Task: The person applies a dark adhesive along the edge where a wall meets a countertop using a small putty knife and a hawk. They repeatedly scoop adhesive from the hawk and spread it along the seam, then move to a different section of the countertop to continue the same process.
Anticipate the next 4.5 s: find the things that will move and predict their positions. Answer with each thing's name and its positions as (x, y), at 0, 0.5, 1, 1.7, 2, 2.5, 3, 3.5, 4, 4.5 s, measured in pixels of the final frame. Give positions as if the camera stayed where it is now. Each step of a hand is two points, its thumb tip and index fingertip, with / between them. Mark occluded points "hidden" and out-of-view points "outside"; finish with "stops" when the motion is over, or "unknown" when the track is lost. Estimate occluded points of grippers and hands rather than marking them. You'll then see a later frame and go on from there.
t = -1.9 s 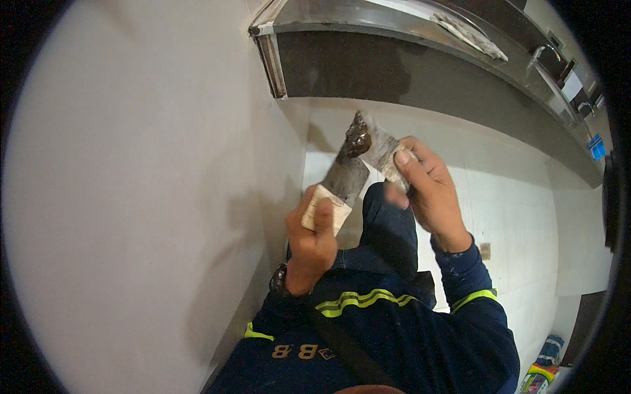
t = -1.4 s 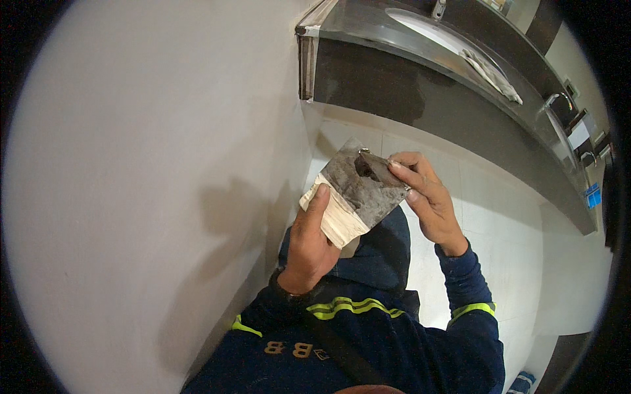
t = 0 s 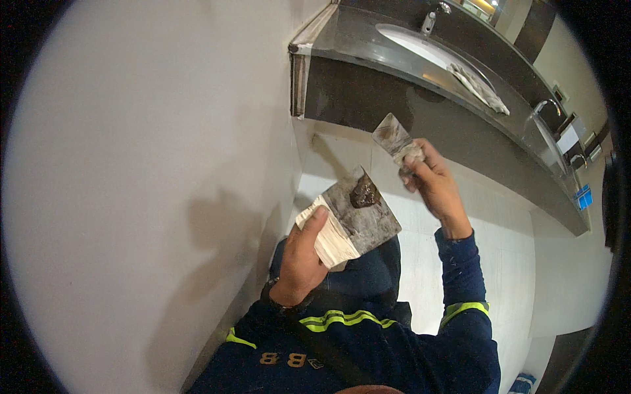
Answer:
wide metal scraper with taped handle (hawk): (349, 218) (355, 216) (338, 212) (333, 213) (333, 214) (333, 218) (332, 223) (333, 228) stops
small putty knife: (398, 143) (341, 11) (358, 90) (384, 163) (393, 166) (364, 106) (310, 65) (300, 47) (321, 15) (309, 24)
left hand: (319, 210)/(330, 198) (326, 210)/(343, 198) (329, 226)/(312, 196) (298, 207)/(317, 193) (303, 211)/(320, 199) (313, 223)/(325, 207) (308, 231)/(325, 211) (312, 237)/(329, 213) (317, 236)/(334, 215) (319, 235)/(335, 213)
right hand: (411, 153)/(405, 151) (355, 14)/(361, 2) (380, 100)/(362, 94) (410, 191)/(404, 167) (415, 179)/(410, 153) (367, 130)/(369, 120) (316, 70)/(314, 66) (313, 39)/(310, 40) (318, 18)/(322, 17) (309, 22)/(314, 22)

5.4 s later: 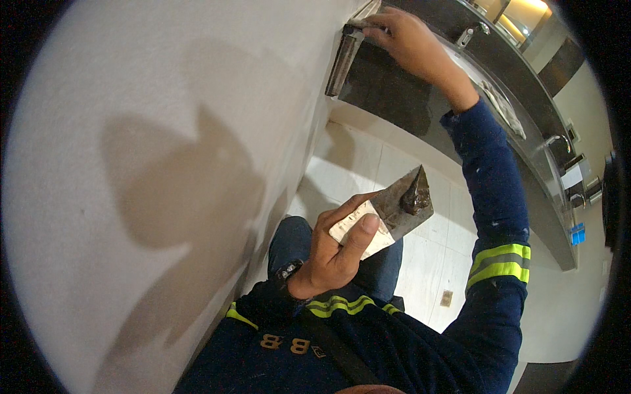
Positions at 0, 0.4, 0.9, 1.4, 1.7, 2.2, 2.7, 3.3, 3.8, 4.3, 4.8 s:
wide metal scraper with taped handle (hawk): (383, 213) (383, 211) (379, 206) (376, 207) (375, 207) (374, 207) (375, 205) (374, 206) (375, 207) (373, 206) (373, 202)
small putty knife: (363, 24) (351, 43) (347, 46) (352, 51) (350, 50) (347, 49) (350, 48) (346, 52) stops
left hand: (373, 216)/(387, 196) (372, 214)/(386, 195) (364, 210)/(374, 191) (358, 211)/(369, 191) (354, 211)/(365, 192) (355, 212)/(364, 192) (353, 210)/(365, 191) (352, 210)/(362, 190) (353, 211)/(363, 191) (356, 214)/(360, 189) (354, 207)/(363, 186)
right hand: (368, 30)/(366, 19) (358, 67)/(356, 46) (351, 73)/(351, 49) (349, 77)/(359, 51) (345, 72)/(356, 50) (342, 66)/(351, 50) (349, 64)/(357, 47) (344, 72)/(350, 53) (344, 76)/(350, 56) (347, 74)/(352, 55) (345, 77)/(348, 60)

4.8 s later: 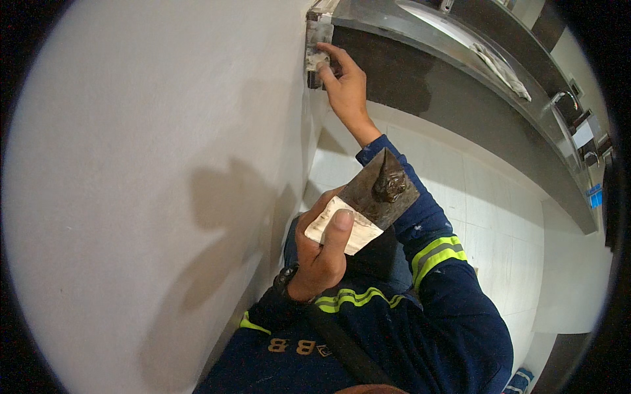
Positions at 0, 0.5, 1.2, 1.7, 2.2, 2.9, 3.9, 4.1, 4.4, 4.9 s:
wide metal scraper with taped handle (hawk): (363, 202) (365, 202) (366, 204) (367, 205) (367, 204) (368, 205) (355, 185) (352, 185) (349, 187) (354, 191)
small putty knife: (318, 45) (320, 47) (320, 48) (320, 48) (324, 56) (331, 47) (384, 148) (396, 127) (423, 139) (416, 145)
left hand: (341, 211)/(351, 185) (344, 212)/(354, 184) (349, 217)/(357, 187) (349, 216)/(356, 189) (348, 214)/(360, 187) (352, 217)/(362, 195) (333, 187)/(330, 162) (318, 185)/(330, 162) (317, 186)/(326, 163) (331, 193)/(342, 179)
right hand: (323, 66)/(322, 48) (324, 68)/(322, 50) (325, 69)/(321, 51) (324, 68)/(321, 50) (328, 76)/(325, 58) (341, 68)/(337, 46) (405, 158)/(387, 140) (421, 141)/(408, 118) (458, 142)/(450, 125) (451, 143)/(443, 129)

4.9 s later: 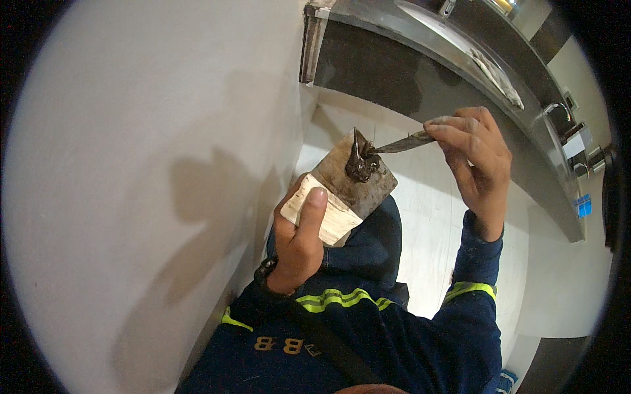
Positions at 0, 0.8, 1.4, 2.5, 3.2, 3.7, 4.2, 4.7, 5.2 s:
wide metal scraper with taped handle (hawk): (340, 187) (348, 196) (347, 195) (351, 196) (343, 191) (344, 191) (345, 192) (338, 183) (344, 192)
small putty knife: (406, 143) (343, 11) (336, 8) (333, 50) (316, 40) (317, 41) (345, 48) (367, 142) (362, 8)
left hand: (316, 188)/(328, 174) (327, 193)/(349, 184) (327, 191)/(349, 182) (327, 193)/(346, 181) (321, 194)/(332, 174) (321, 194)/(333, 173) (321, 193)/(338, 177) (301, 181)/(319, 160) (303, 188)/(327, 165)
right hand: (442, 143)/(435, 128) (368, 11)/outside (359, 3)/outside (341, 65)/(345, 56) (323, 54)/(328, 49) (325, 55)/(330, 50) (368, 59)/(367, 47) (382, 129)/(361, 123) (385, 0)/outside

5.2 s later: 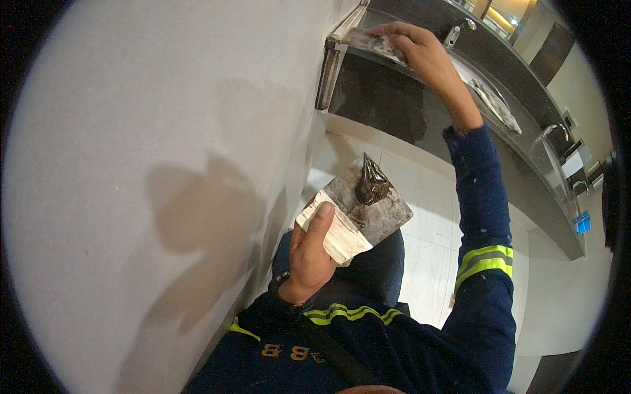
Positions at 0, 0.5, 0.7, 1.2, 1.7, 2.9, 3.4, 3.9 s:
small putty knife: (375, 44) (351, 33) (348, 34) (358, 36) (395, 122) (357, 8) (346, 21) (339, 28)
right hand: (394, 37)/(377, 31) (372, 24)/(359, 27) (368, 24)/(358, 28) (375, 22)/(365, 28) (421, 109)/(395, 110) outside (350, 7)/(359, 9) (348, 10)/(354, 12)

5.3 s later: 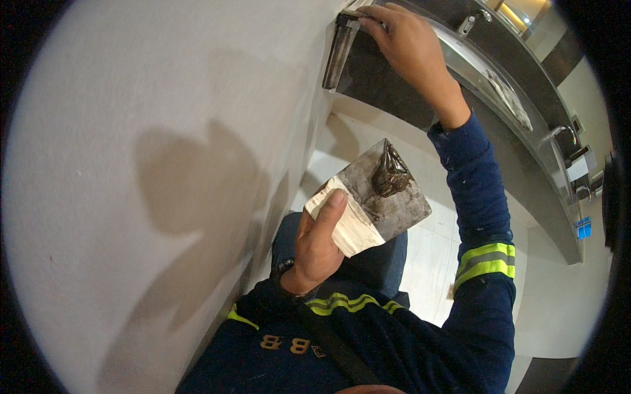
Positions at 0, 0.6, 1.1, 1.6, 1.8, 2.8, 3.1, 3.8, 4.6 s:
small putty knife: (353, 16) (350, 22) (348, 25) (347, 41) (346, 44) (344, 47) (344, 48) (345, 43) (344, 52)
left hand: (335, 190)/(360, 170) (334, 189)/(358, 169) (335, 189)/(359, 169) (332, 194)/(349, 180) (329, 195)/(346, 180) (334, 193)/(352, 178) (336, 192)/(356, 177) unknown
right hand: (369, 19)/(371, 14) (367, 36)/(361, 24) (365, 41)/(360, 28) (357, 67)/(353, 43) (354, 71)/(353, 50) (346, 70)/(347, 54) (347, 72)/(348, 56) (350, 68)/(351, 51) (349, 75)/(349, 58)

